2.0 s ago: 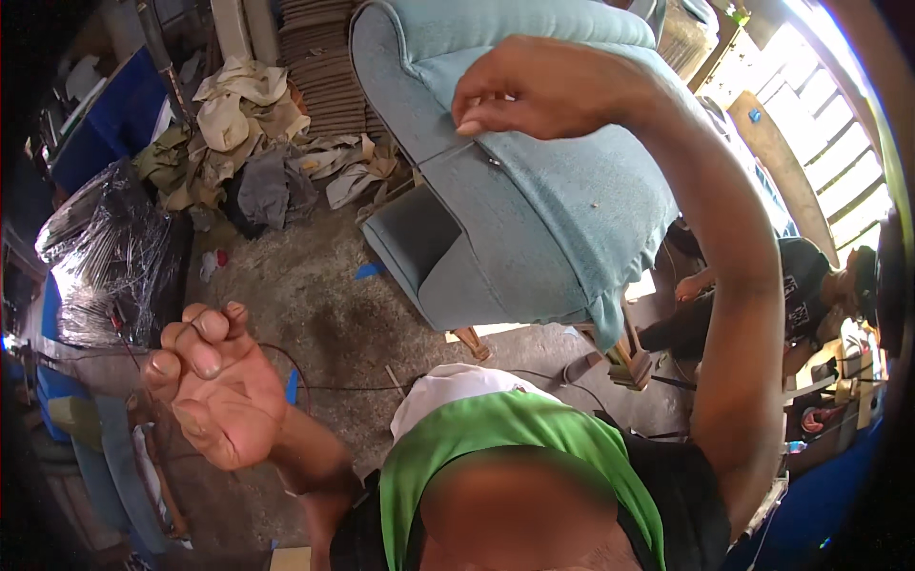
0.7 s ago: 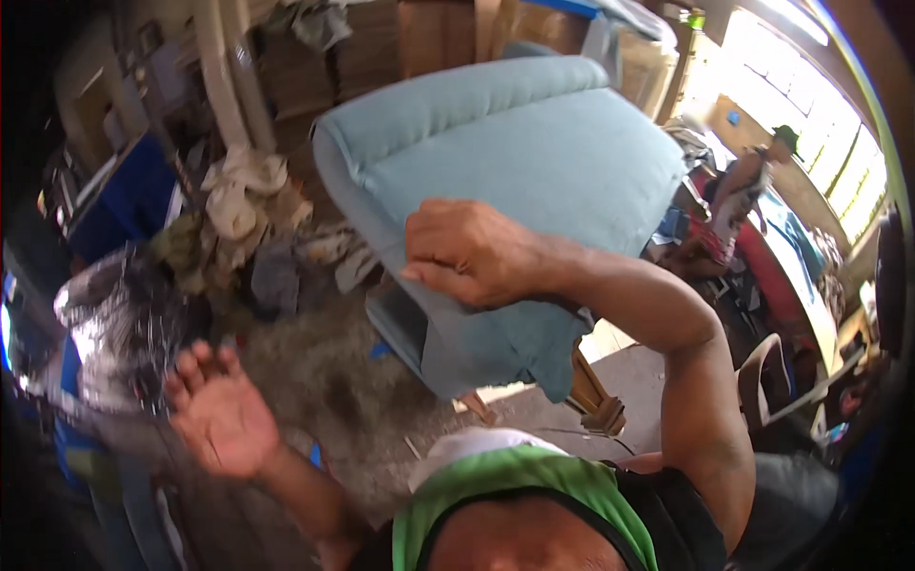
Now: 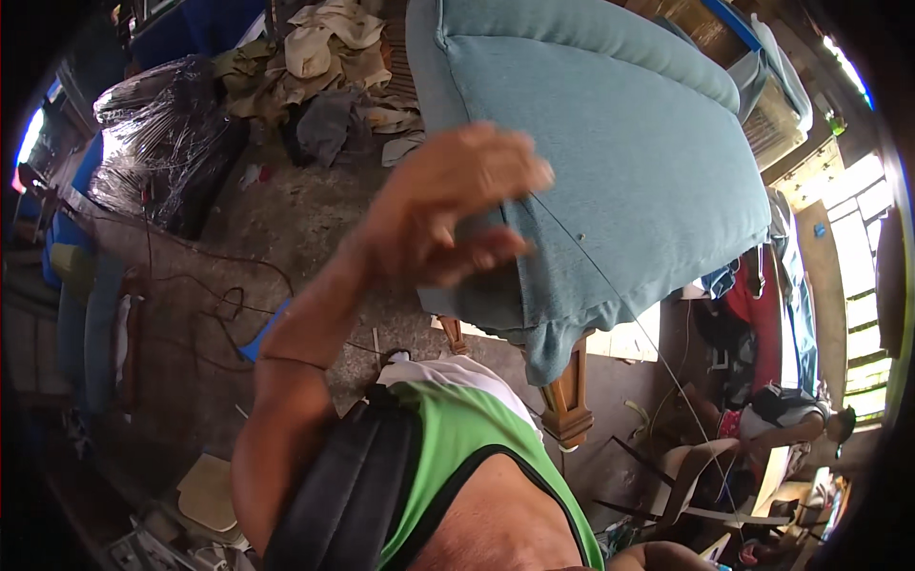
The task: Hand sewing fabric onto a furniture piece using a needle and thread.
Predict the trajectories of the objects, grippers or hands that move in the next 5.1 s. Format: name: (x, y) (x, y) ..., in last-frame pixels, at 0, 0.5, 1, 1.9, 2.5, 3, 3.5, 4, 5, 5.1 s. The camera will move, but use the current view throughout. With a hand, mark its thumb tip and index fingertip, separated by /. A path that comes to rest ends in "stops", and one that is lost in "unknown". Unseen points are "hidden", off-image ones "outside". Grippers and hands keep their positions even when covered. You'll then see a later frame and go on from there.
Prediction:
curved metal sewing needle: hidden hidden hidden hidden (491, 130) (488, 134) (493, 133) (466, 139) hidden hidden
long dark sewing thread: (604, 271) (654, 338) (439, 221) (437, 230) (439, 215) (433, 206) (355, 181) (267, 191) (721, 330) (726, 298)
left hand: (519, 247)/(542, 183) (490, 314)/(487, 303) (412, 354)/(406, 342) (415, 355)/(403, 341) (407, 353)/(393, 339) (397, 345)/(374, 324) (173, 343)/(148, 265) (149, 359)/(125, 261) (617, 322)/(653, 295) (595, 326)/(625, 308)

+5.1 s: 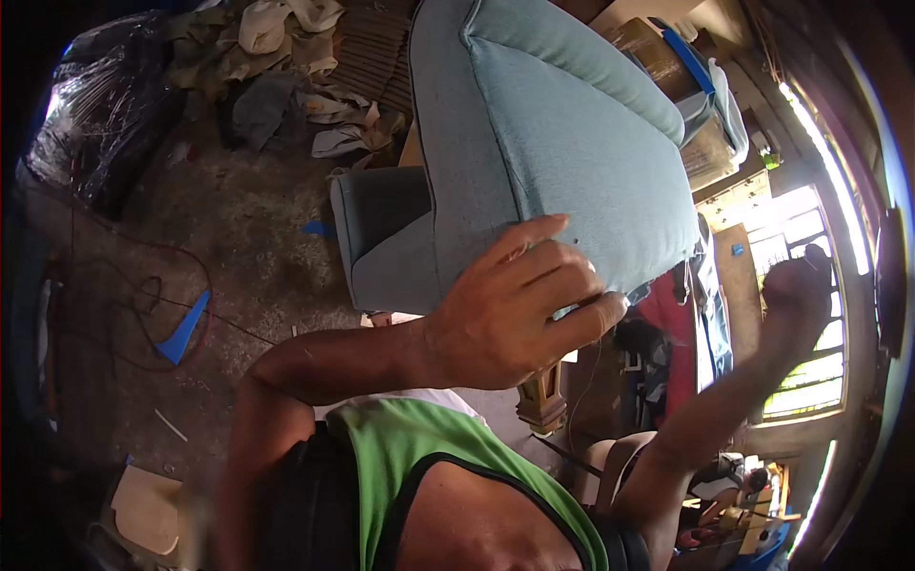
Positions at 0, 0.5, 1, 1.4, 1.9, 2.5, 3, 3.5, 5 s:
long dark sewing thread: (679, 295) (561, 218) (478, 210) (475, 210) (472, 209) (401, 193) (359, 180) (340, 177) (326, 160)
left hand: (580, 319)/(614, 302) (551, 317)/(587, 298) (468, 330)/(491, 313) (466, 329)/(483, 313) (464, 329)/(480, 308) (265, 281)/(282, 241) (154, 303)/(148, 207) (140, 288)/(135, 194) (126, 255)/(151, 169)
right hand: (787, 271)/(787, 253) (497, 125)/(513, 117) (504, 129)/(520, 126) (498, 134)/(510, 128) (498, 137)/(507, 132) (530, 134)/(520, 122) (513, 122)/(498, 117) (508, 153)/(508, 134) (513, 218)/(516, 180)

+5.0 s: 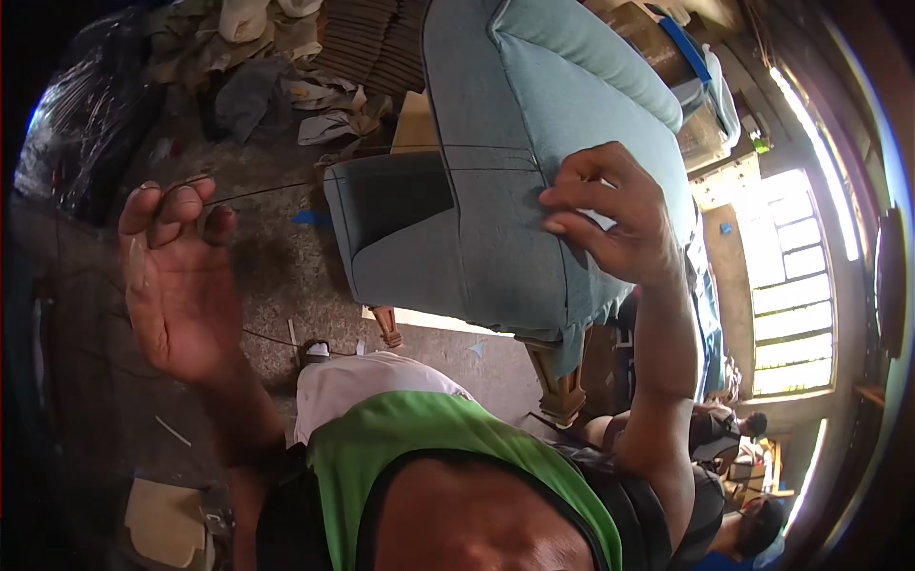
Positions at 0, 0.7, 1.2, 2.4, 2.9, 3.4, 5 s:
curved metal sewing needle: (536, 161) hidden hidden hidden (547, 172) (545, 176) (546, 185)
long dark sewing thread: (372, 168) (402, 156) (604, 236) (536, 232) (520, 233) (514, 233) (430, 219)
left hand: (126, 289)/(146, 180) (134, 229)/(181, 143) (600, 432)/(634, 411) (539, 376)/(553, 359) (475, 360)/(499, 341) (470, 357)/(487, 337) (153, 391)/(132, 264)
right hand: (553, 227)/(559, 190) (550, 206)/(555, 195) (793, 447)/(777, 445) (756, 248)/(739, 231) (552, 158)/(567, 151) (547, 161)/(564, 154) (541, 228)/(549, 209)

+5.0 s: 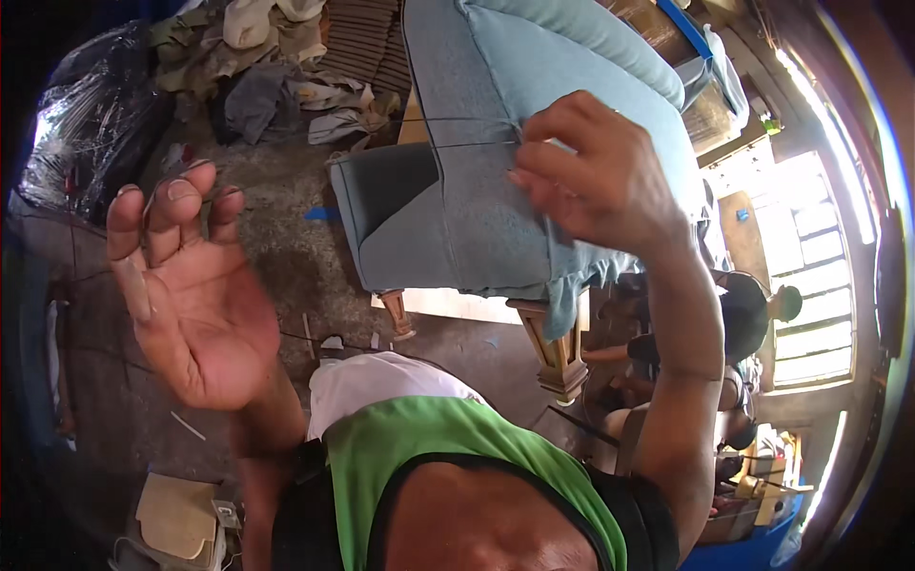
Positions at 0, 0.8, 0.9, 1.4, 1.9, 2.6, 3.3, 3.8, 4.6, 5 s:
curved metal sewing needle: (520, 134) (528, 150) (529, 153) (533, 163) hidden hidden (524, 151) (528, 160) (526, 146) (531, 154)
long dark sewing thread: (386, 154) (698, 345) (690, 352) (580, 243) (496, 213) (494, 216) (463, 188) (412, 180) (397, 170) (404, 186)
left hand: (130, 316)/(125, 196) (596, 311)/(635, 276) (591, 328)/(626, 306) (504, 338)/(532, 329) (474, 332)/(500, 314) (456, 330)/(492, 313) (338, 280)/(363, 241) (216, 215)/(230, 154) (180, 226)/(192, 148) (179, 253)/(190, 173)
right hand: (522, 180)/(527, 160) (829, 468)/(831, 453) (837, 439)/(844, 418) (555, 142)/(563, 132) (532, 127)/(537, 116) (528, 136)/(539, 133) (553, 141)/(548, 130) (539, 144)/(538, 132) (534, 134)/(541, 124) (551, 136)/(553, 128)

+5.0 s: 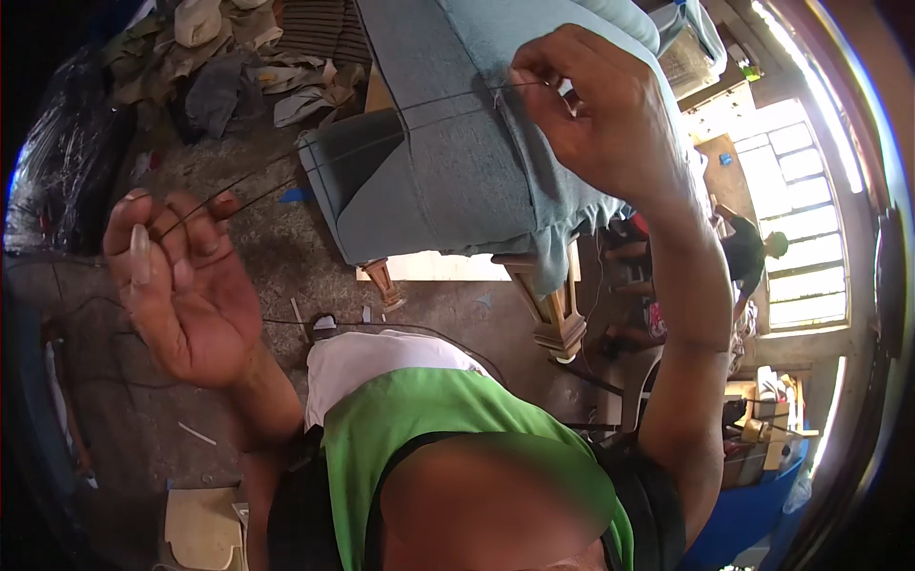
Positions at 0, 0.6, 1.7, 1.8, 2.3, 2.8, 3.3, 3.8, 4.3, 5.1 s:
long dark sewing thread: (357, 147) (354, 141) (345, 154) (355, 157) (348, 150) (358, 143) (356, 138) (358, 141) (361, 123) (350, 108)
left hand: (137, 266)/(136, 181) (128, 261)/(129, 183) (149, 238)/(161, 176) (150, 240)/(163, 176) (151, 246)/(162, 183) (151, 246)/(160, 184) (152, 241)/(162, 179) (159, 222)/(169, 168) (126, 233)/(137, 169) (87, 276)/(86, 176)
right hand: (518, 77)/(519, 67) (506, 73)/(503, 65) (503, 100)/(502, 82) (498, 93)/(504, 75) (504, 91)/(511, 78) (491, 95)/(493, 74) (509, 80)/(518, 64) (469, 87)/(484, 63) (484, 100)/(492, 84) (526, 129)/(531, 110)

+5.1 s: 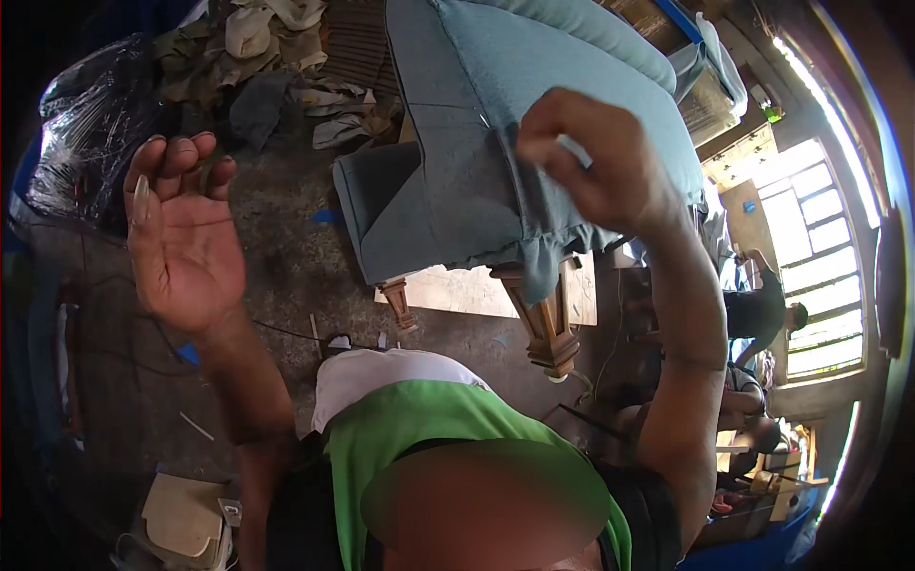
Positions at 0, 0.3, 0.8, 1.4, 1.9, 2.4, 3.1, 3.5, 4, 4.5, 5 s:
curved metal sewing needle: (485, 120) (487, 122) (491, 126) hidden hidden hidden (505, 136) (505, 135) (507, 137) (515, 136) (524, 136)
long dark sewing thread: (372, 124) (369, 100) (363, 119) (598, 274) (665, 334) (638, 295) (447, 183) (442, 183) (441, 184) (429, 178) (409, 149)
left hand: (134, 217)/(153, 137) (133, 210)/(154, 134) (133, 217)/(163, 129) (159, 224)/(201, 133) (566, 276)/(581, 223) (512, 302)/(525, 288) (373, 280)/(378, 262) (361, 275)/(368, 252) (358, 272)/(365, 245) (303, 260)/(321, 219) (188, 196)/(205, 132)
right hand: (517, 148)/(523, 133) (464, 108)/(470, 97) (523, 167)/(517, 147) (504, 206)/(528, 204) (769, 539)/(759, 524) (792, 274)/(784, 246) (507, 116)/(523, 114) (507, 118)/(522, 115) (508, 118)/(522, 113) (510, 139)/(523, 141) (532, 139)/(521, 123)

